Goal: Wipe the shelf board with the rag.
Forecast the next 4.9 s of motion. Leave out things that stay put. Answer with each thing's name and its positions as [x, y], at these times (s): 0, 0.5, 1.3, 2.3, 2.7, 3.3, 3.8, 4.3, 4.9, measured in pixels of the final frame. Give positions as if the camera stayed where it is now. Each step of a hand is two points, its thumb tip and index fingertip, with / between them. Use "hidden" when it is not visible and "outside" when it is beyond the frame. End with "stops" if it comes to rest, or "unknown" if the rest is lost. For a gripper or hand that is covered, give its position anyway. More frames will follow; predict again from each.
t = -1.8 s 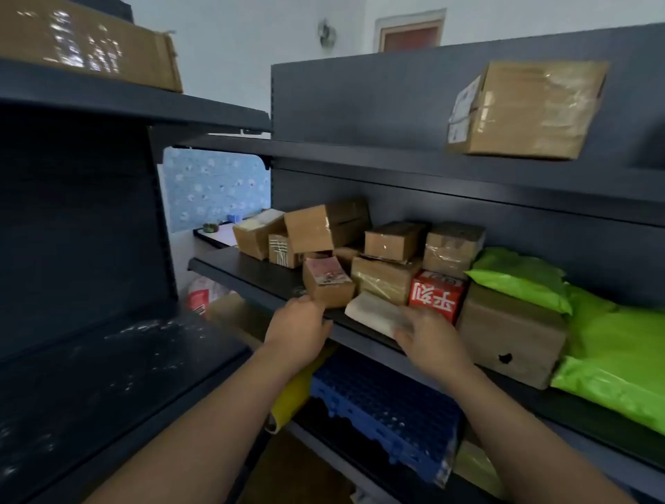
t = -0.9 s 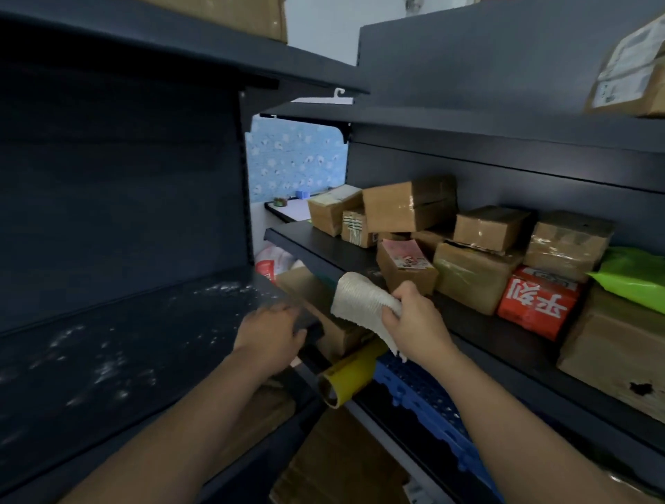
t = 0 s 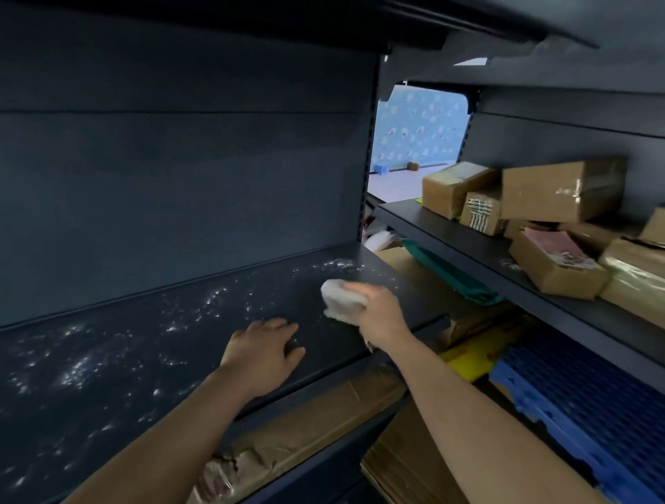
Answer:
off-white cloth rag: [341, 300] [390, 270] [354, 250] [355, 275] [237, 335] [226, 352] [360, 277] [241, 297] [335, 272]
left hand: [305, 343]/[298, 316] [287, 324]/[269, 296] [269, 319]/[235, 293] [255, 335]/[225, 298] [189, 381]/[162, 345] [176, 387]/[161, 352] [202, 342]/[185, 319] stops
right hand: [357, 308]/[343, 286] [387, 288]/[385, 268] [353, 259]/[354, 245] [359, 285]/[350, 267] [267, 333]/[238, 306] [252, 358]/[225, 338] [358, 290]/[359, 275] [257, 297]/[236, 281] [351, 289]/[338, 265]

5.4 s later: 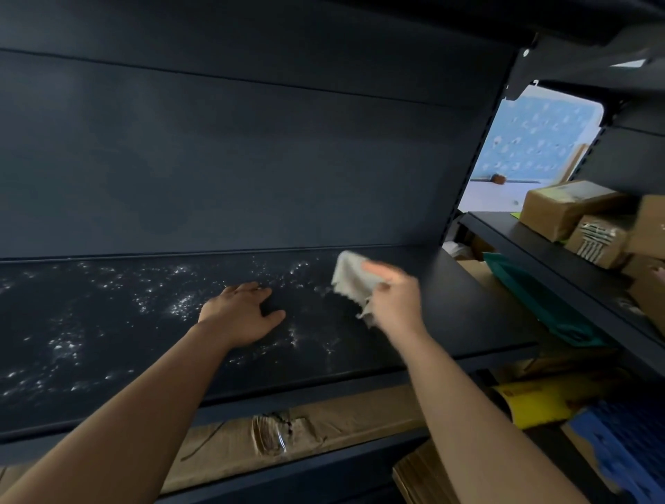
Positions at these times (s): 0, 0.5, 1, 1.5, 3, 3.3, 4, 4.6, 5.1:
off-white cloth rag: [354, 279] [330, 300] [398, 268] [372, 245] [286, 282] [339, 307] [344, 318] [264, 268] [319, 253]
left hand: [287, 309]/[272, 282] [270, 309]/[252, 283] [257, 306]/[236, 280] [233, 302]/[210, 276] [137, 353]/[132, 315] [134, 356]/[131, 319] [134, 340]/[132, 313] [142, 327]/[141, 298] [94, 317]/[77, 293]
right hand: [386, 288]/[365, 263] [335, 325]/[331, 300] [396, 284]/[400, 269] [369, 270]/[371, 249] [275, 281]/[284, 274] [338, 342]/[339, 315] [329, 327]/[352, 323] [256, 289]/[271, 275] [310, 273]/[321, 263]

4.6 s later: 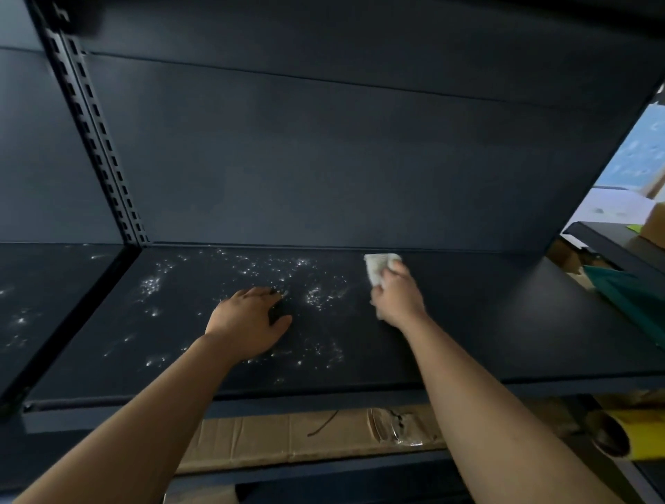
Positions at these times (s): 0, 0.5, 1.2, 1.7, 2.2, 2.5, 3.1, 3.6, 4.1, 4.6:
off-white cloth rag: [380, 267] [430, 255] [269, 270] [308, 275] [358, 295] [275, 313] [294, 322] [305, 287] [349, 292] [327, 280]
left hand: [291, 314]/[281, 287] [251, 301]/[229, 278] [239, 304]/[220, 282] [175, 332]/[163, 296] [158, 337]/[153, 303] [152, 339]/[152, 303] [151, 334]/[157, 296] [186, 308]/[187, 276] [195, 308]/[195, 282] [184, 299]/[190, 277]
right hand: [375, 286]/[384, 274] [421, 274]/[430, 265] [288, 274]/[270, 257] [315, 299]/[310, 278] [368, 315]/[359, 292] [280, 339]/[283, 308] [283, 328]/[311, 328] [309, 308]/[307, 290] [353, 317]/[352, 290] [337, 299]/[333, 270]

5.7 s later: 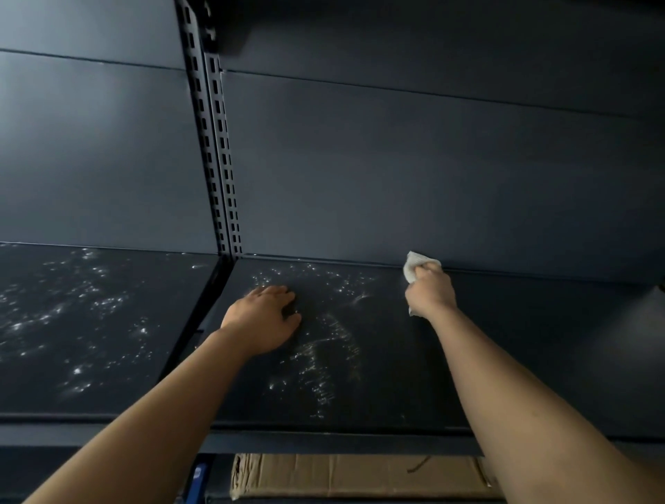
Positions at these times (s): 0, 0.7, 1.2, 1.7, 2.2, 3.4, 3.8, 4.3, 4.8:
off-white cloth rag: [419, 266] [425, 303] [425, 319] [301, 354] [341, 339] [502, 302] [396, 282] [330, 260] [256, 268]
left hand: [301, 311]/[296, 285] [268, 343]/[262, 307] [240, 359]/[243, 323] [231, 361]/[241, 323] [233, 360]/[242, 322] [374, 344]/[356, 310] [315, 339]/[299, 305] [223, 337]/[216, 305] [177, 328]/[179, 302]
right hand: [414, 293]/[415, 274] [433, 329]/[425, 304] [430, 337]/[425, 318] [311, 374]/[310, 339] [342, 366]/[342, 335] [504, 340]/[498, 304] [404, 309]/[394, 281] [331, 284]/[329, 262] [270, 278]/[261, 260]

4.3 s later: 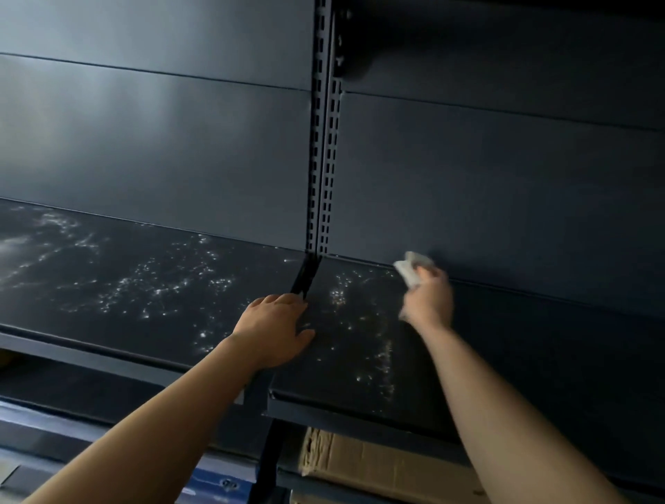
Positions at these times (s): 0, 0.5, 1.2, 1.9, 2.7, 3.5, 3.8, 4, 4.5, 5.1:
off-white cloth rag: [412, 270] [341, 268] [376, 304] [364, 344] [297, 310] [321, 264] [302, 307] [280, 354] [339, 346] [380, 370]
left hand: [317, 326]/[308, 297] [278, 313]/[278, 290] [252, 339]/[259, 315] [253, 355]/[262, 328] [232, 361]/[230, 338] [250, 345]/[248, 321] [245, 352]/[244, 324] [221, 368]/[225, 341] [176, 411]/[195, 371] [212, 401]/[219, 358]
right hand: [411, 293]/[410, 272] [353, 279]/[345, 262] [387, 319]/[381, 299] [376, 369]/[371, 335] [320, 322]/[306, 302] [333, 274]/[323, 260] [320, 315]/[303, 300] [305, 364]/[279, 345] [359, 355]/[349, 331] [389, 389]/[386, 375]

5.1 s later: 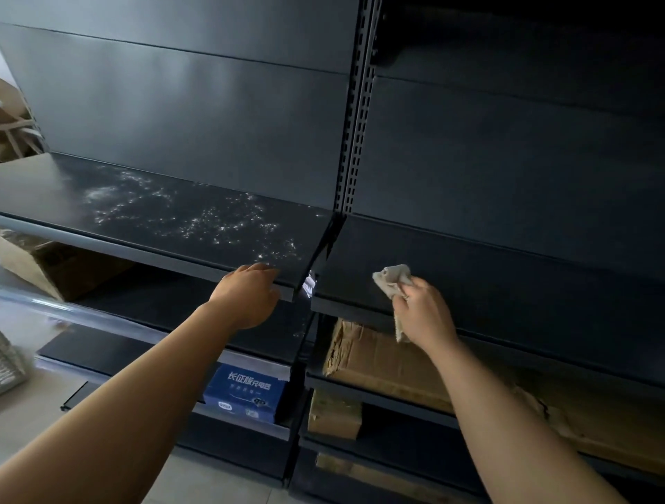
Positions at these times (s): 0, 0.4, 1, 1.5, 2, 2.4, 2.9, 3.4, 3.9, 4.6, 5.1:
off-white cloth rag: [393, 284] [408, 247] [349, 216] [281, 227] [228, 233] [277, 236] [302, 220] [257, 194] [220, 191] [180, 200] [227, 215]
left hand: [276, 287]/[277, 265] [276, 268]/[272, 253] [236, 251]/[228, 238] [212, 242]/[208, 230] [185, 244]/[192, 228] [172, 241]/[179, 227] [166, 226]/[168, 214] [168, 224]/[170, 213] [167, 223]/[171, 213] [123, 219]/[131, 202] [111, 219]/[124, 206]
right hand: [399, 294]/[396, 290] [407, 254]/[409, 246] [352, 220]/[351, 212] [293, 226]/[279, 214] [237, 247]/[233, 225] [272, 255]/[277, 242] [301, 232]/[304, 222] [263, 206]/[262, 193] [225, 202]/[225, 192] [186, 205]/[186, 193] [224, 228]/[231, 215]

